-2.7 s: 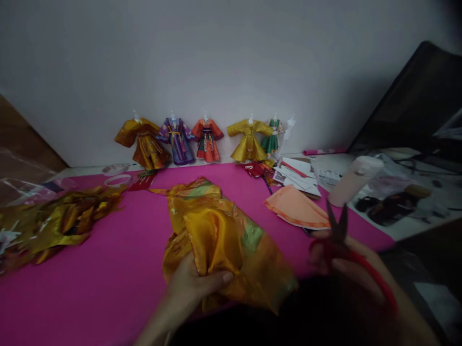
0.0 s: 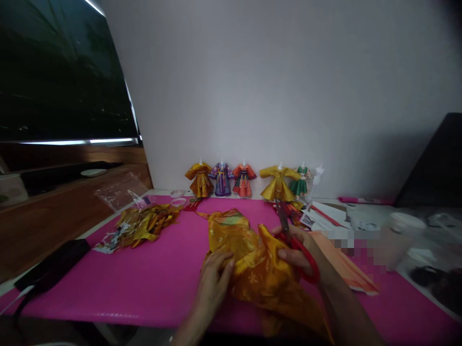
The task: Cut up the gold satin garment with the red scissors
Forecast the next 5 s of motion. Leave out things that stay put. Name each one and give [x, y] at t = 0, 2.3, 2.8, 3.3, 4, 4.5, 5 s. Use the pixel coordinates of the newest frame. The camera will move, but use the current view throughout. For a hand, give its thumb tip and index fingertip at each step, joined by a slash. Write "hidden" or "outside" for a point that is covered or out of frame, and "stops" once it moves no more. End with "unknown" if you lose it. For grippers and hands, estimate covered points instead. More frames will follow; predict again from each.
gold satin garment: [256, 267] [225, 167] [223, 147] [211, 143] [201, 139] [194, 141] [196, 135]
red-handled scissors: [291, 241] hidden hidden hidden [232, 138] [222, 142] [212, 147]
left hand: [231, 261]/[234, 255] [230, 163]/[230, 176] [233, 141]/[231, 154] [220, 137]/[224, 151] [209, 135]/[213, 145] [201, 136]/[201, 147] [205, 129]/[204, 142]

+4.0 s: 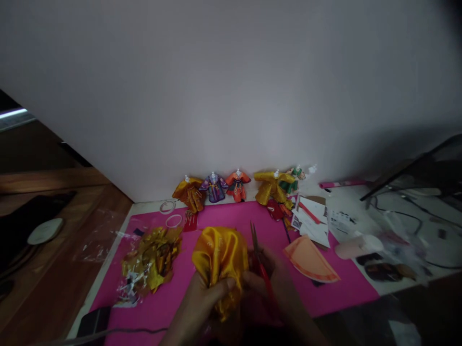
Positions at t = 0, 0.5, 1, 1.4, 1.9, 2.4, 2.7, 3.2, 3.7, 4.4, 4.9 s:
gold satin garment: [221, 264] [206, 253] [209, 251] [203, 253] [207, 251] [208, 251] [208, 251] [204, 253] stops
red-handled scissors: [261, 262] [253, 277] [244, 293] [234, 285] [239, 284] [241, 284] [242, 286] [241, 293] [243, 296] [242, 294] [242, 292]
left hand: [237, 278]/[234, 257] [219, 258]/[214, 248] [224, 256]/[218, 249] [216, 258]/[207, 251] [224, 256]/[216, 244] [221, 255]/[218, 251] [220, 254]/[216, 253] [216, 254]/[212, 249] stops

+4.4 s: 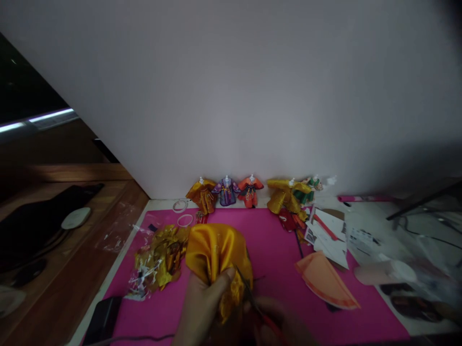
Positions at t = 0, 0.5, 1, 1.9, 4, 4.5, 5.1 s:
gold satin garment: [220, 261] [219, 258] [220, 258] [221, 259] [226, 256] [226, 259] [241, 265]
red-handled scissors: [256, 308] [256, 305] [256, 303] [257, 304] hidden hidden [312, 282]
left hand: [234, 265]/[227, 254] [234, 262]/[225, 254] [235, 263]/[227, 253] [236, 263]/[231, 255] [238, 257]/[236, 254] [238, 261]/[236, 255] [255, 272]/[250, 260]
right hand: [253, 336]/[238, 325] [254, 332]/[235, 323] [259, 328]/[238, 321] [258, 326]/[238, 327] unknown

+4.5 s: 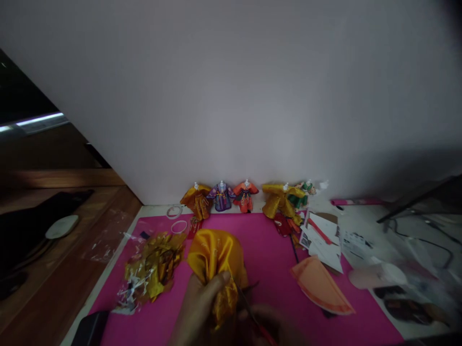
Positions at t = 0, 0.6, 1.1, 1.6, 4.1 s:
gold satin garment: [218, 268] [234, 274] [256, 284] [254, 280] [232, 281]
red-handled scissors: hidden [305, 289] [290, 281] [295, 276] [271, 268]
left hand: [231, 270]/[229, 264] [248, 281]/[243, 268] [275, 317]/[272, 287] [263, 289]/[262, 280] [246, 285]/[244, 275]

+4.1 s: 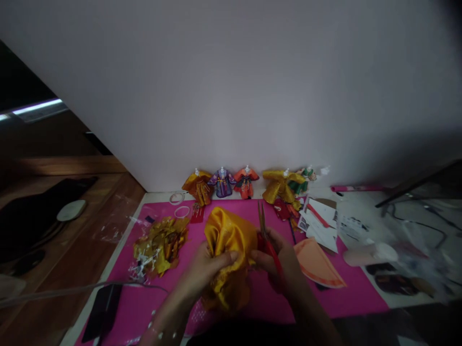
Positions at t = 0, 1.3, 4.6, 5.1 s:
left hand: [243, 254]/[242, 247] [241, 254]/[237, 251] [242, 250]/[237, 249] [236, 248]/[232, 247]

